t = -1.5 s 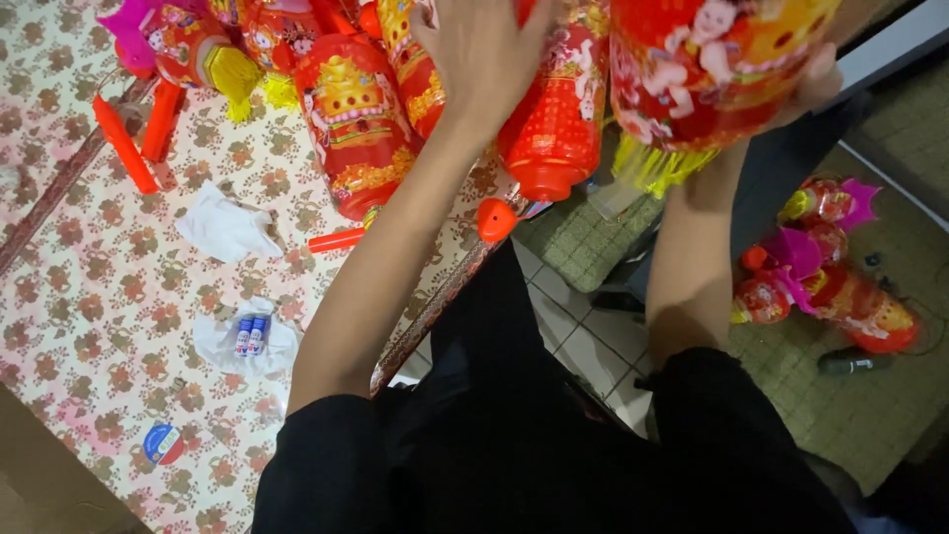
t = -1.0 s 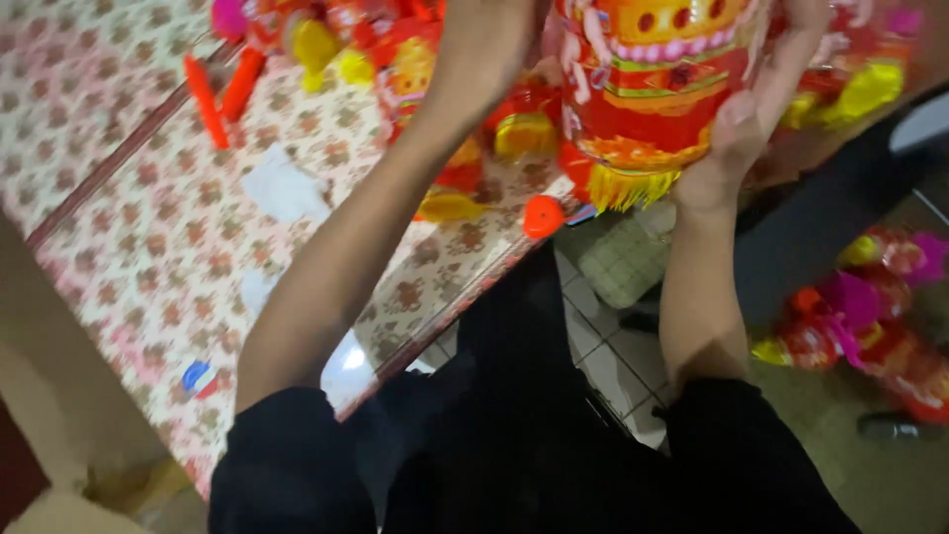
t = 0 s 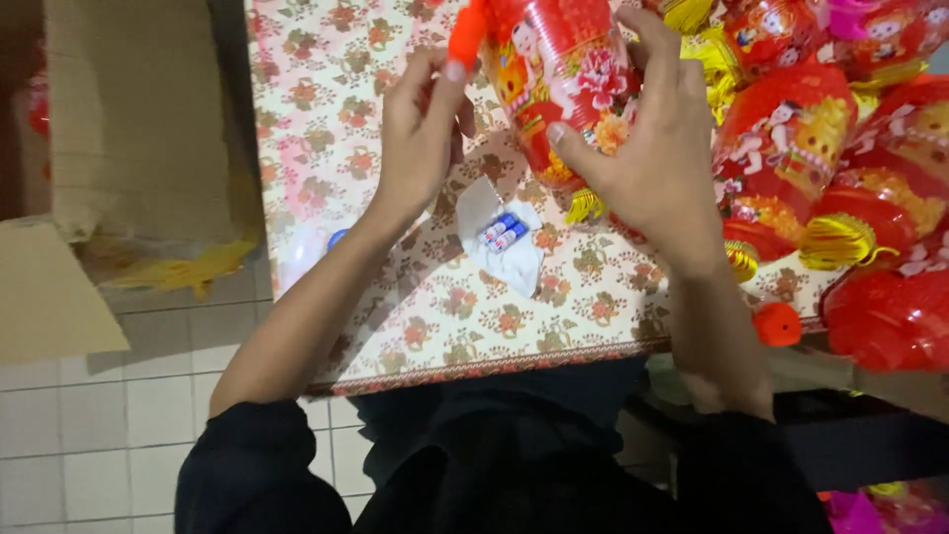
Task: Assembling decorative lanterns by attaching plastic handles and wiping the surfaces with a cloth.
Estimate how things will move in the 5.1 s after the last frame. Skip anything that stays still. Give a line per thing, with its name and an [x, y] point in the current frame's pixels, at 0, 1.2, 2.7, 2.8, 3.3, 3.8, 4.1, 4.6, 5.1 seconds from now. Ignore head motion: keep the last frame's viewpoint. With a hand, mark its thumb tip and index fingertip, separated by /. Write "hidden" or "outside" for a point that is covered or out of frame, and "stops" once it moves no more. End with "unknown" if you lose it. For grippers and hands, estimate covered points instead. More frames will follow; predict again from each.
red decorative lantern: [564, 82] [493, 84] [506, 53] stops
orange plastic handle tube: [463, 52] [385, 145] [432, 191] [429, 186] [432, 200] [431, 198] [435, 199] [396, 165] [432, 209]
orange handle cap: [474, 15] [363, 79] [495, 170] [495, 168] [508, 182] [504, 178] [500, 180] [501, 169] [504, 190]
left hand: [455, 71]/[478, 73] [395, 124]/[397, 98] [463, 192]/[418, 174] [460, 201]/[420, 166] [469, 213]/[422, 180] [461, 241]/[428, 178] [450, 203]/[439, 174] [392, 175]/[403, 149] [431, 212]/[443, 186]
right hand: [555, 129]/[622, 19] [545, 140]/[534, 66] [484, 191]/[487, 151] [482, 191]/[489, 151] [494, 197]/[505, 164] [493, 198]/[502, 163] [486, 205]/[494, 164] [486, 182]/[495, 150] [531, 197]/[517, 199]

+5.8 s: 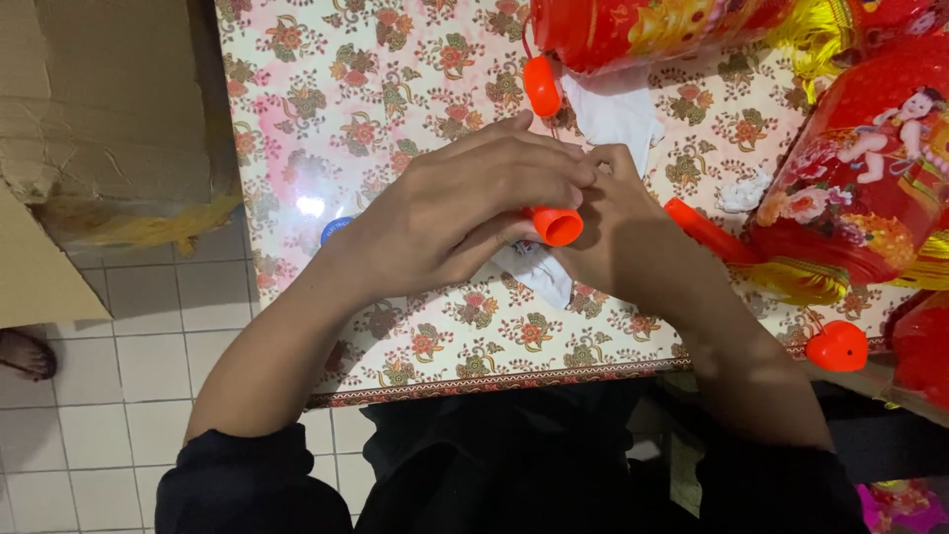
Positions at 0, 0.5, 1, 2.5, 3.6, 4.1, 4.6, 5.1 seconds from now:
orange plastic handle tube: [552, 223] [554, 218] [558, 207] [551, 204] [562, 215] [543, 187] [507, 170] [500, 178]
orange handle cap: hidden hidden hidden hidden hidden [558, 216] [558, 216] [566, 172]
blue and white battery: hidden [611, 162] [657, 243] hidden hidden hidden hidden hidden
blue and white battery: [525, 246] [525, 246] [525, 246] [537, 238] [601, 230] [579, 192] hidden hidden
left hand: [545, 218]/[576, 200] [551, 222]/[570, 200] [566, 219]/[582, 200] [556, 208]/[565, 193] [574, 221]/[579, 194] [556, 203]/[574, 168] [512, 179]/[532, 154] [525, 197]/[551, 154]
right hand: [530, 229]/[541, 242] [624, 181]/[598, 156] [659, 256]/[686, 269] [555, 237]/[556, 227] [580, 241]/[603, 213] [589, 216]/[589, 186] [537, 216]/[529, 196] [583, 159]/[560, 128]

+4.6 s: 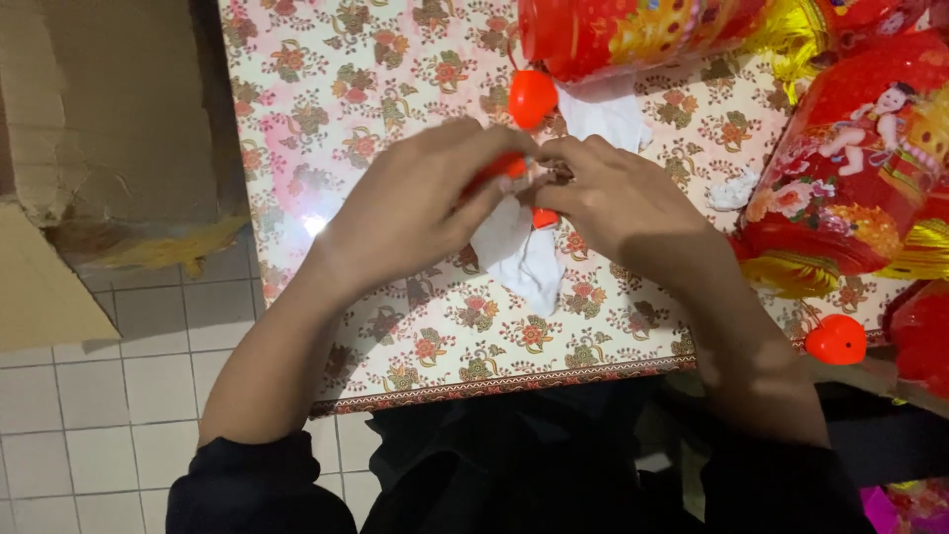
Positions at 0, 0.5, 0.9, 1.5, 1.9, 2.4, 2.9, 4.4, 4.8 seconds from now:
orange plastic handle tube: [501, 169] [495, 177] [493, 176] [515, 178] [531, 186] [515, 181] [515, 164] [532, 170] [534, 174]
orange handle cap: [544, 217] [557, 170] [555, 174] [555, 181] [572, 184] [586, 179] [613, 165] [605, 173] [609, 176]
left hand: [506, 177]/[525, 154] [520, 194]/[543, 153] [521, 201]/[529, 151] [530, 197]/[539, 158] [527, 208]/[545, 167] [530, 214]/[508, 156] [532, 185]/[520, 133] [530, 179]/[527, 163] [516, 142]/[497, 177]
right hand: [532, 216]/[525, 198] [574, 159]/[551, 129] [552, 190]/[550, 140] [543, 196]/[549, 162] [561, 198]/[565, 175] [573, 197]/[574, 155] [599, 195]/[601, 136] [592, 191]/[594, 143] [617, 175]/[605, 171]

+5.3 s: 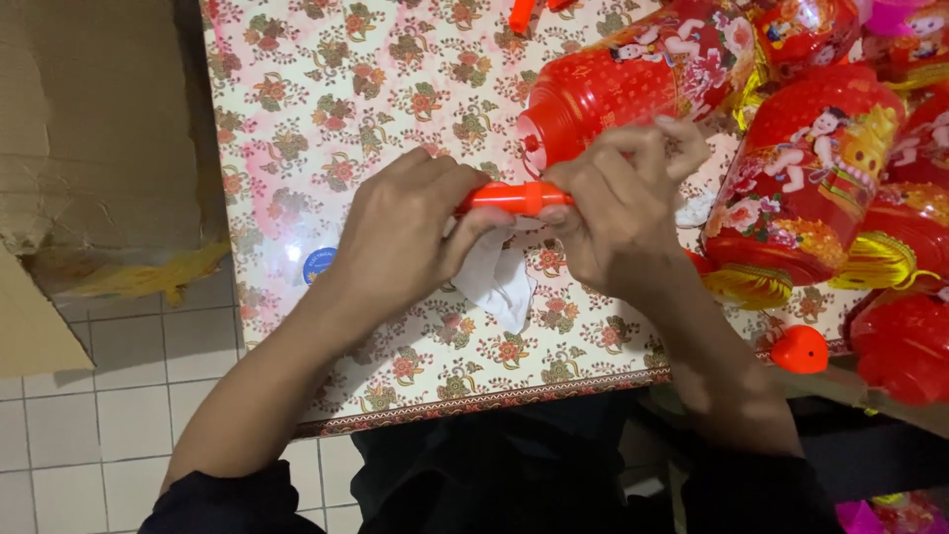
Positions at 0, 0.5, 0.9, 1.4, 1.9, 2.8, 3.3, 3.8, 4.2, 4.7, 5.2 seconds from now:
red decorative lantern: [647, 80] [635, 83] [627, 72] [661, 105] [612, 136] [599, 136] [602, 127] [638, 70] [644, 82] [652, 88] [652, 88]
orange plastic handle tube: [489, 199] [442, 161] [458, 164] [428, 143] [439, 137] [424, 135] [424, 143] [406, 132] [433, 131] [492, 198] [501, 217]
orange handle cap: [549, 197] [497, 140] [507, 129] [453, 56] [466, 71] [434, 49] [438, 69] [451, 111] [457, 121] [533, 201] [528, 215]
left hand: [512, 216]/[483, 204] [474, 200]/[458, 157] [483, 199]/[488, 174] [408, 133]/[466, 94] [431, 156]/[462, 135] [409, 139]/[460, 112] [415, 140]/[467, 134] [427, 128]/[419, 132] [433, 133]/[417, 168] [493, 209]/[492, 181] [474, 211]/[476, 204]
right hand: [550, 192]/[551, 183] [652, 126]/[630, 50] [557, 130]/[631, 29] [640, 142]/[749, 34] [673, 182]/[676, 92] [625, 197]/[664, 59] [625, 190]/[673, 46] [552, 120]/[685, 3] [567, 146]/[638, 18] [513, 208]/[524, 171] [514, 213]/[530, 199]

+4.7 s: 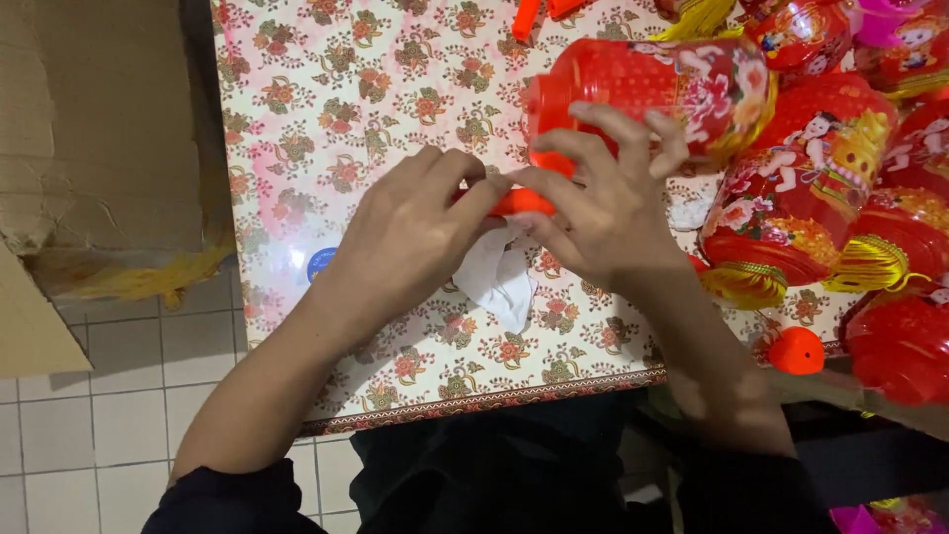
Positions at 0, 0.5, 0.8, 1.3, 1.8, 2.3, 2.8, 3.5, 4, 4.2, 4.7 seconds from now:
orange plastic handle tube: [497, 199] [505, 217] [491, 233] [482, 204] [491, 210] [491, 212] [471, 213] [463, 209] [431, 201] [443, 179] [474, 204]
orange handle cap: [537, 202] [532, 216] [514, 232] [538, 207] [526, 212] [533, 207] [515, 214] [510, 216] [536, 205] [521, 198] [500, 204]
left hand: [498, 210]/[497, 181] [480, 212]/[482, 203] [463, 238]/[461, 247] [499, 193]/[488, 188] [491, 217]/[487, 188] [493, 203]/[505, 185] [500, 221]/[503, 225] [496, 217]/[494, 223] [458, 155]/[464, 209] [473, 176]/[473, 198] [509, 213]/[496, 240]
right hand: [518, 208]/[528, 173] [518, 214]/[533, 201] [510, 213]/[514, 206] [512, 226]/[539, 182] [512, 204]/[524, 188] [529, 216]/[524, 180] [509, 215]/[514, 193] [501, 217]/[505, 197] [515, 218]/[526, 185] [507, 201]/[513, 178] [504, 212]/[509, 195]

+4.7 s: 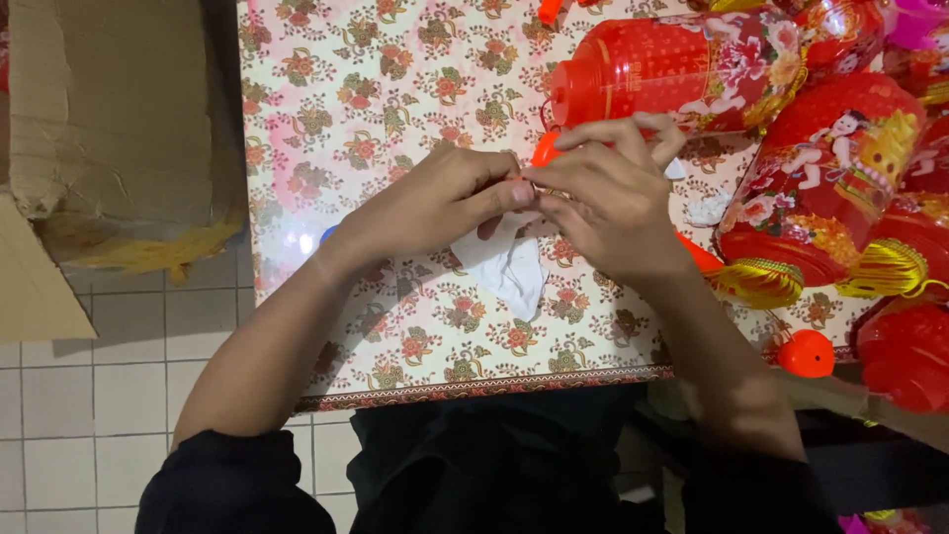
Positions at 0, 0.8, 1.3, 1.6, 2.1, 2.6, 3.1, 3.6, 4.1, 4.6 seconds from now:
orange plastic handle tube: [497, 181] [430, 81] [434, 137] [432, 136] [444, 96] [471, 162] [468, 154] [498, 166] [501, 174] [492, 164]
orange handle cap: [522, 185] [484, 193] [484, 193] [484, 193] [484, 193] [485, 195] [549, 148] [536, 165] [535, 167] [553, 164]
blue and white battery: hidden hidden hidden [516, 178] [495, 248] stops
left hand: [533, 191]/[516, 220] [437, 70]/[458, 73] [519, 143]/[505, 171] [503, 140]/[490, 156] [447, 82]/[443, 70] [488, 168]/[478, 149] [479, 177]/[482, 151] [489, 182]/[519, 140] [508, 180]/[502, 181] [518, 186]/[499, 124]
right hand: [526, 192]/[532, 175] [511, 251]/[494, 233] [519, 192]/[503, 173] [520, 188]/[510, 169] [511, 264]/[512, 254] [503, 204]/[493, 197] [542, 169]/[545, 140] [544, 181]/[540, 166] [534, 181]/[537, 169] [546, 178]/[554, 158]

